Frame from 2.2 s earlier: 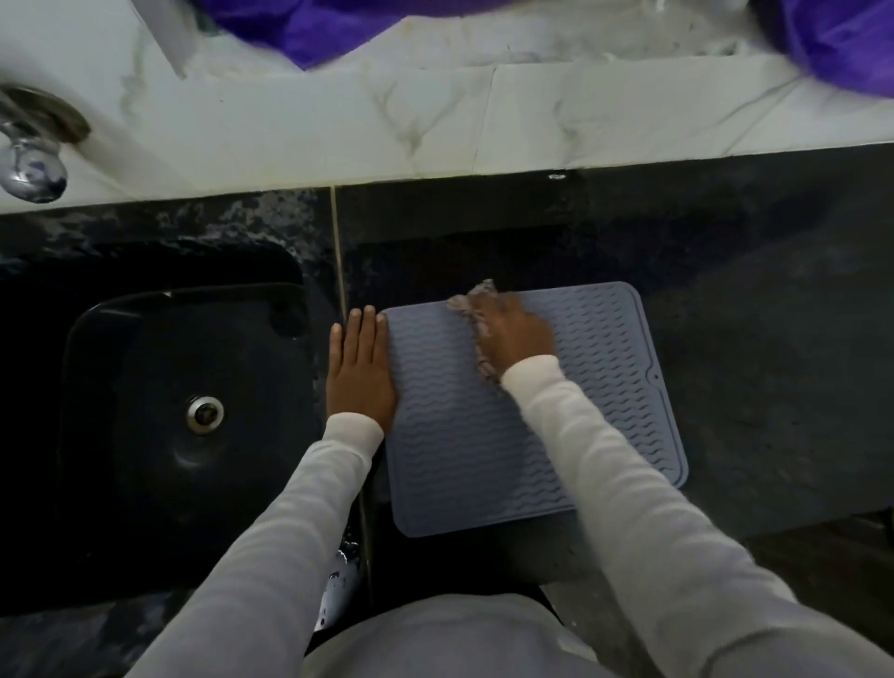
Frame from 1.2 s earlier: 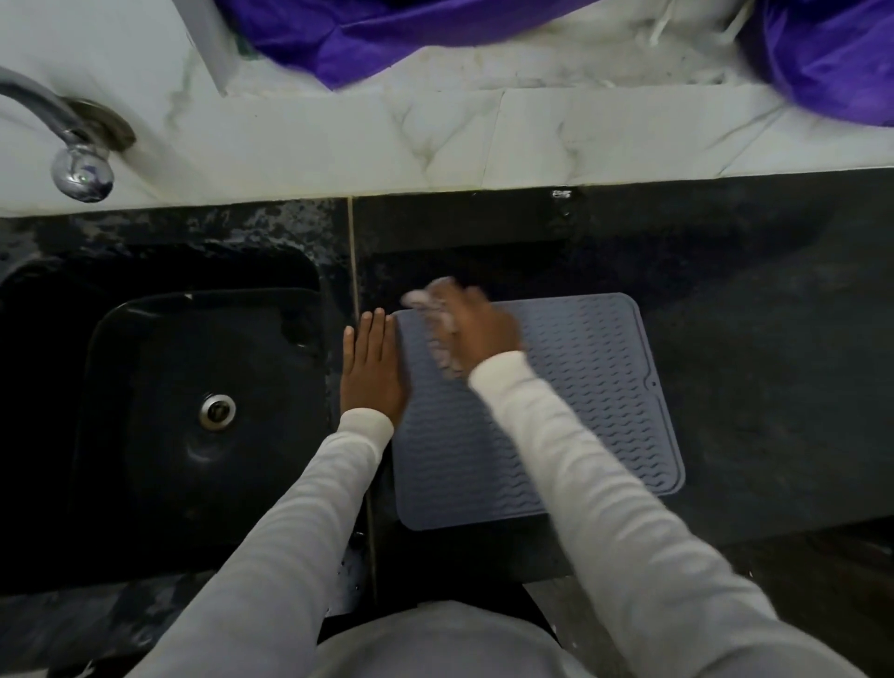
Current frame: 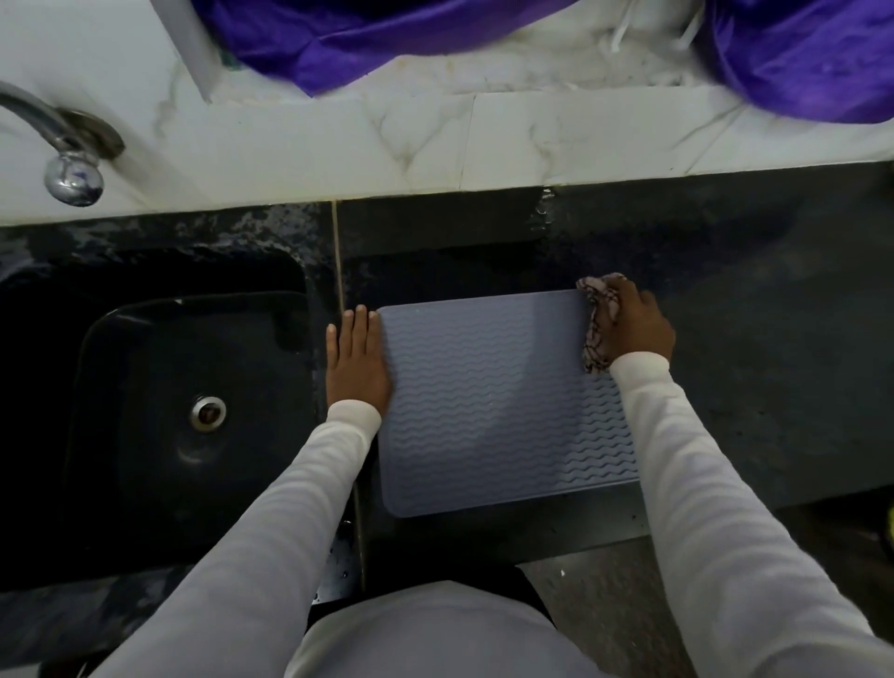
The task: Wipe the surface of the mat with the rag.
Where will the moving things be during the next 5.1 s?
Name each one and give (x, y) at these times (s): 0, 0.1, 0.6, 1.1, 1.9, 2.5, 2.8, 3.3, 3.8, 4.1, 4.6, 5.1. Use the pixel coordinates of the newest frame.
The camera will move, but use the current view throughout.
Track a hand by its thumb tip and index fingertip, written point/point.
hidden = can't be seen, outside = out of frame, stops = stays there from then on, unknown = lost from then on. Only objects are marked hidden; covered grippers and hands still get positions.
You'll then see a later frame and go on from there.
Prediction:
checkered rag: (598, 320) (590, 328) (613, 391) (598, 321) (600, 311) (594, 297) (595, 310) (616, 371) (641, 438) (648, 466) (595, 316) (635, 413)
left hand: (370, 349)/(365, 310) (371, 350)/(365, 311) (453, 344)/(464, 301) (569, 328)/(578, 284) (560, 342)/(569, 297) (568, 340)/(570, 300) (566, 339)/(568, 296) (562, 342)/(569, 297) (563, 342)/(568, 298) (563, 341)/(567, 298) (573, 334)/(569, 299) (562, 341)/(567, 297)
right hand: (603, 309)/(615, 287) (591, 323)/(599, 293) (618, 367)/(628, 337) (591, 311)/(606, 293) (601, 299)/(605, 281) (600, 306)/(593, 279) (599, 316)/(606, 298) (602, 354)/(614, 343) (638, 438)/(638, 407) (642, 467)/(646, 438) (593, 309)/(602, 291) (634, 414)/(634, 386)

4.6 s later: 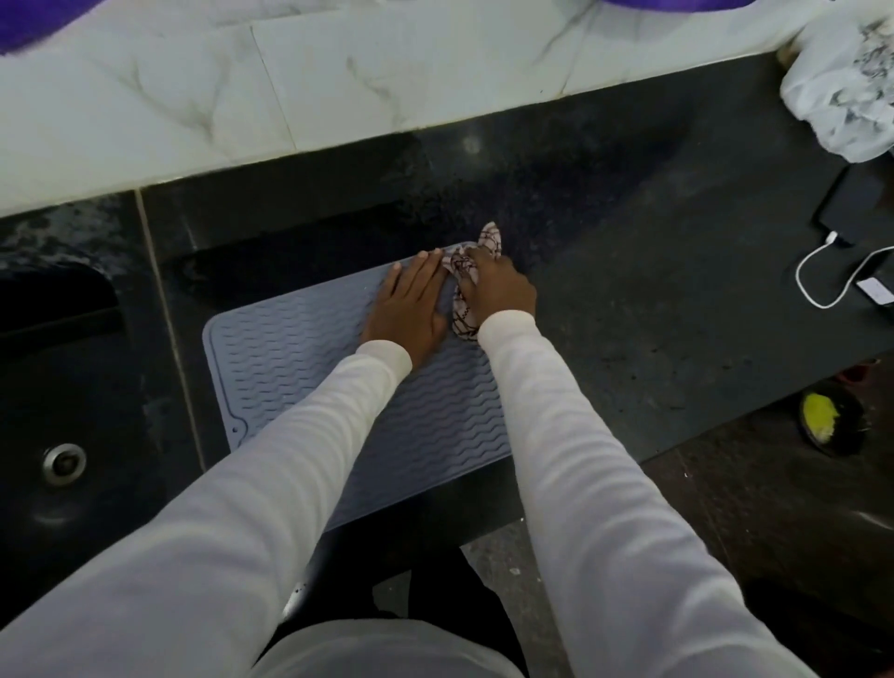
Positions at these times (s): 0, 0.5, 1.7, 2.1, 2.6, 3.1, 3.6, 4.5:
checkered rag: (468, 280) (521, 380) (468, 511) (372, 431) (214, 354) (239, 375) (249, 387) (221, 351)
left hand: (445, 305)/(440, 265) (436, 314)/(437, 262) (435, 313)/(439, 264) (253, 348)/(264, 324) (212, 357)/(203, 321) (207, 354)/(200, 312) (202, 357)/(196, 314) (214, 356)/(200, 313)
right hand: (462, 273)/(472, 249) (517, 383)/(518, 351) (461, 502)/(470, 461) (375, 418)/(367, 367) (190, 347)/(198, 315) (197, 356)/(206, 336) (227, 354)/(223, 330) (213, 334)/(230, 304)

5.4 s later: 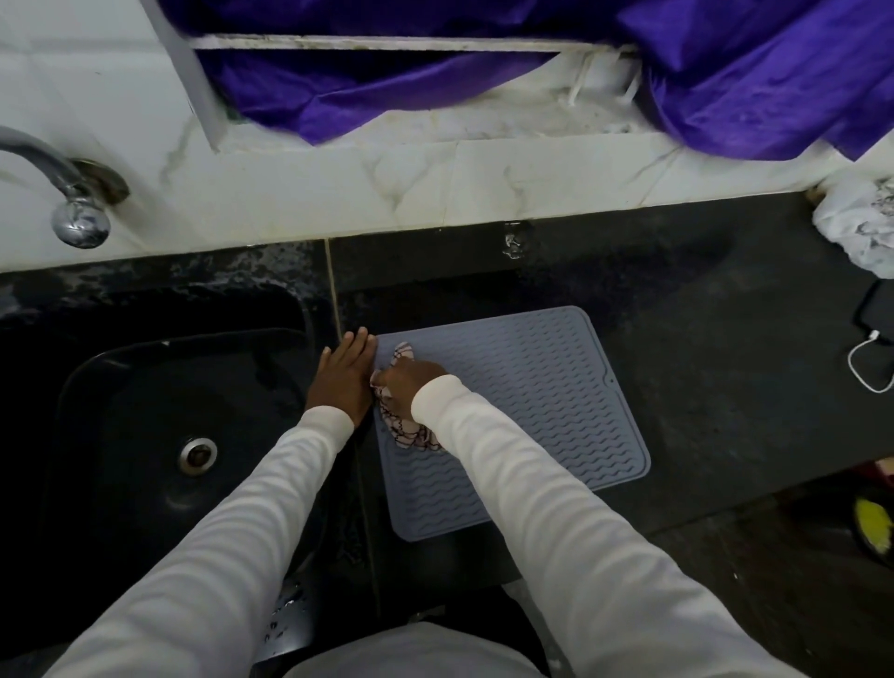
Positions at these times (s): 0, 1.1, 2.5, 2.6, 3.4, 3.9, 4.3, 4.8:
checkered rag: (398, 408) (394, 384) (418, 470) (421, 482) (429, 468) (466, 482) (514, 466) (466, 489)
left hand: (369, 372)/(367, 334) (371, 371)/(367, 335) (376, 369)/(365, 336) (376, 370)/(365, 336) (389, 368)/(366, 339) (394, 373)/(366, 344) (396, 373)/(368, 342) (417, 389)/(386, 360)
right hand: (386, 399)/(375, 373) (386, 403)/(380, 372) (402, 541)/(403, 480) (404, 532)/(400, 474) (410, 493)/(408, 467) (464, 534)/(448, 481) (500, 508)/(495, 466) (463, 541)/(454, 501)

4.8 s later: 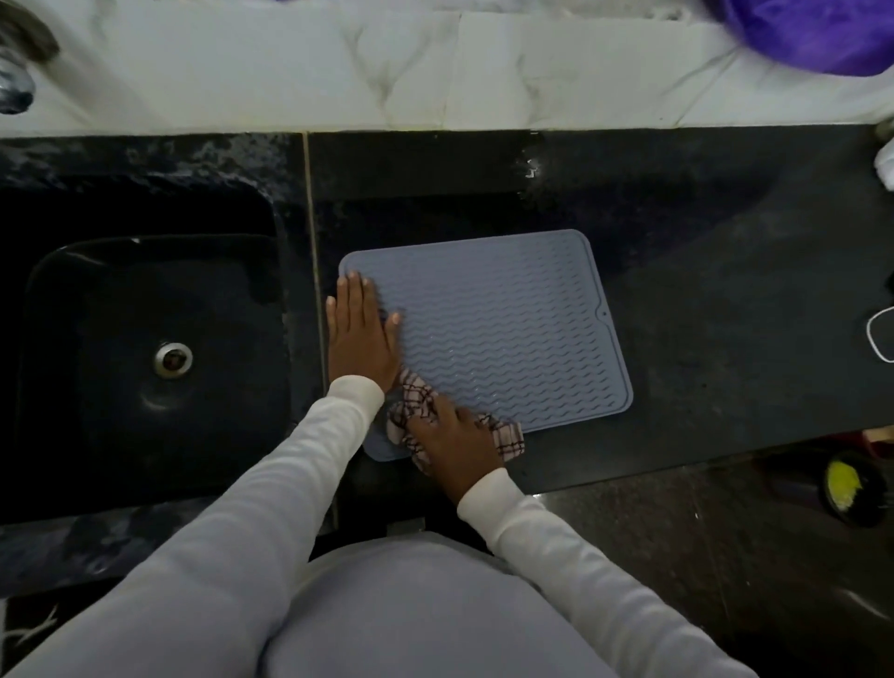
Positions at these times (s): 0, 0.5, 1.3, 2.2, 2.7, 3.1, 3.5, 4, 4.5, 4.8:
checkered rag: (433, 418) (595, 374) (435, 356) (522, 332) (452, 330) (465, 331) (514, 300) (525, 297) (365, 261) (432, 252)
left hand: (392, 312)/(361, 279) (395, 313)/(362, 279) (370, 308)/(359, 276) (374, 308)/(359, 276) (373, 314)/(359, 280) (372, 304)/(361, 289) (376, 311)/(364, 280) (375, 312)/(363, 281) (375, 317)/(360, 287) (369, 307)/(352, 273)
right hand: (424, 467)/(419, 429) (590, 409)/(598, 363) (394, 372)/(396, 336) (535, 308)/(533, 276) (407, 353)/(405, 318) (417, 365)/(408, 316) (524, 348)/(517, 307) (524, 326)/(529, 288) (371, 287)/(364, 256) (445, 270)/(434, 238)

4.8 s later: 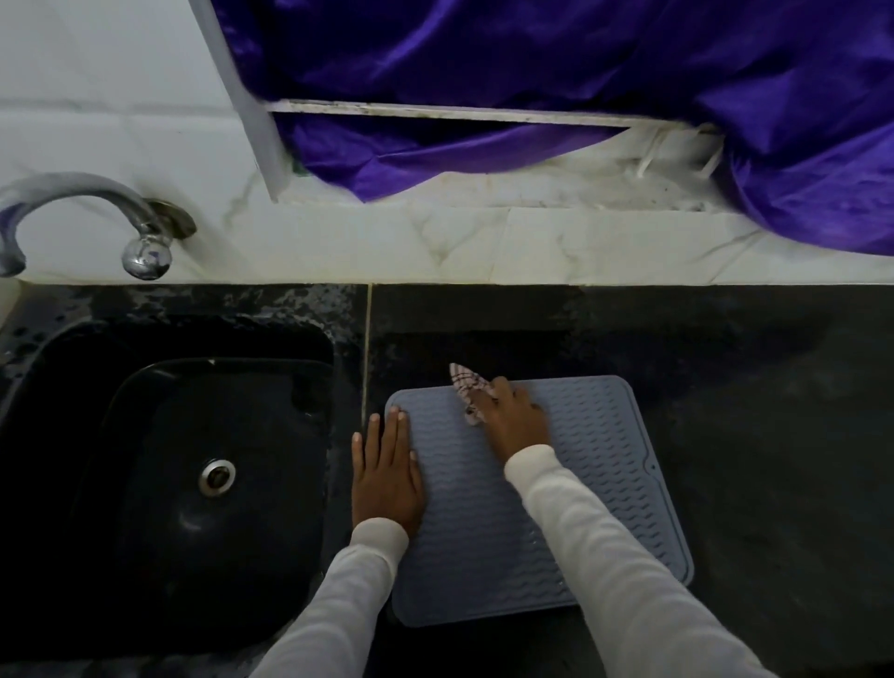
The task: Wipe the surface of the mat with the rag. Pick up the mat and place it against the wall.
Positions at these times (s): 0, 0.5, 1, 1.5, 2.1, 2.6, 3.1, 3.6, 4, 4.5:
grey silicone mat: (528, 492) (528, 492) (528, 492) (528, 492) (528, 492) (528, 492) (528, 492) (529, 495) (534, 496) (541, 506)
checkered rag: (474, 393) (619, 394) (609, 412) (504, 458) (503, 510) (452, 623) (448, 622) (458, 637) stops
left hand: (410, 451)/(397, 414) (411, 451)/(399, 412) (416, 449)/(407, 410) (532, 507)/(505, 422) (502, 579)/(491, 511) outside/(466, 664) outside/(457, 644) (436, 516)/(408, 479) (426, 496)/(388, 452) (421, 498)/(416, 451)
right hand: (487, 416)/(477, 383) (632, 411)/(632, 393) (614, 402)/(613, 378) (499, 470)/(513, 440) (513, 586)/(544, 504) outside/(464, 656) outside/(470, 641) (631, 506)/(649, 465) (648, 486)/(663, 465) (657, 458)/(658, 422)

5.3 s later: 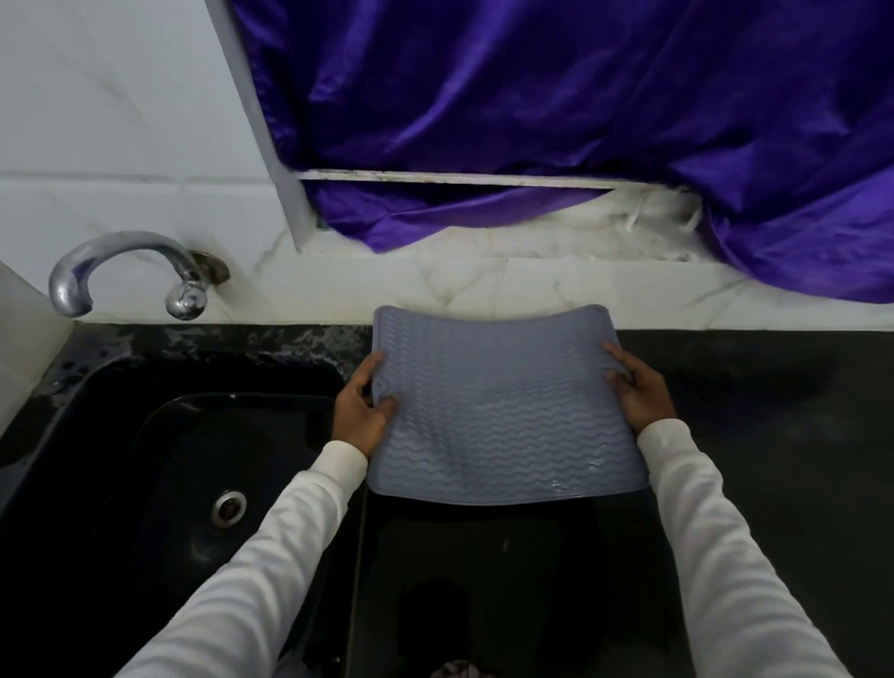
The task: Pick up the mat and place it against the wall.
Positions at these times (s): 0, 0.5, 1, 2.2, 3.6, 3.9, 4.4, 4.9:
grey silicone mat: (503, 408) (491, 398) (493, 402) (490, 402) (488, 395) (488, 395) (488, 395) hidden
checkered rag: (458, 670) (458, 670) (458, 670) (458, 670) (456, 661) (420, 586) (168, 543) outside
left hand: (395, 399)/(384, 357) (390, 395)/(381, 364) (395, 399)/(388, 367) (394, 406)/(384, 383) outside/(457, 660) (398, 656)/(408, 593) (98, 650)/(37, 623) outside
right hand: (607, 373)/(603, 348) (582, 373)/(580, 353) (583, 378)/(580, 358) (575, 398)/(587, 374) outside/(464, 644) (446, 616)/(415, 579) (154, 576)/(91, 562) outside

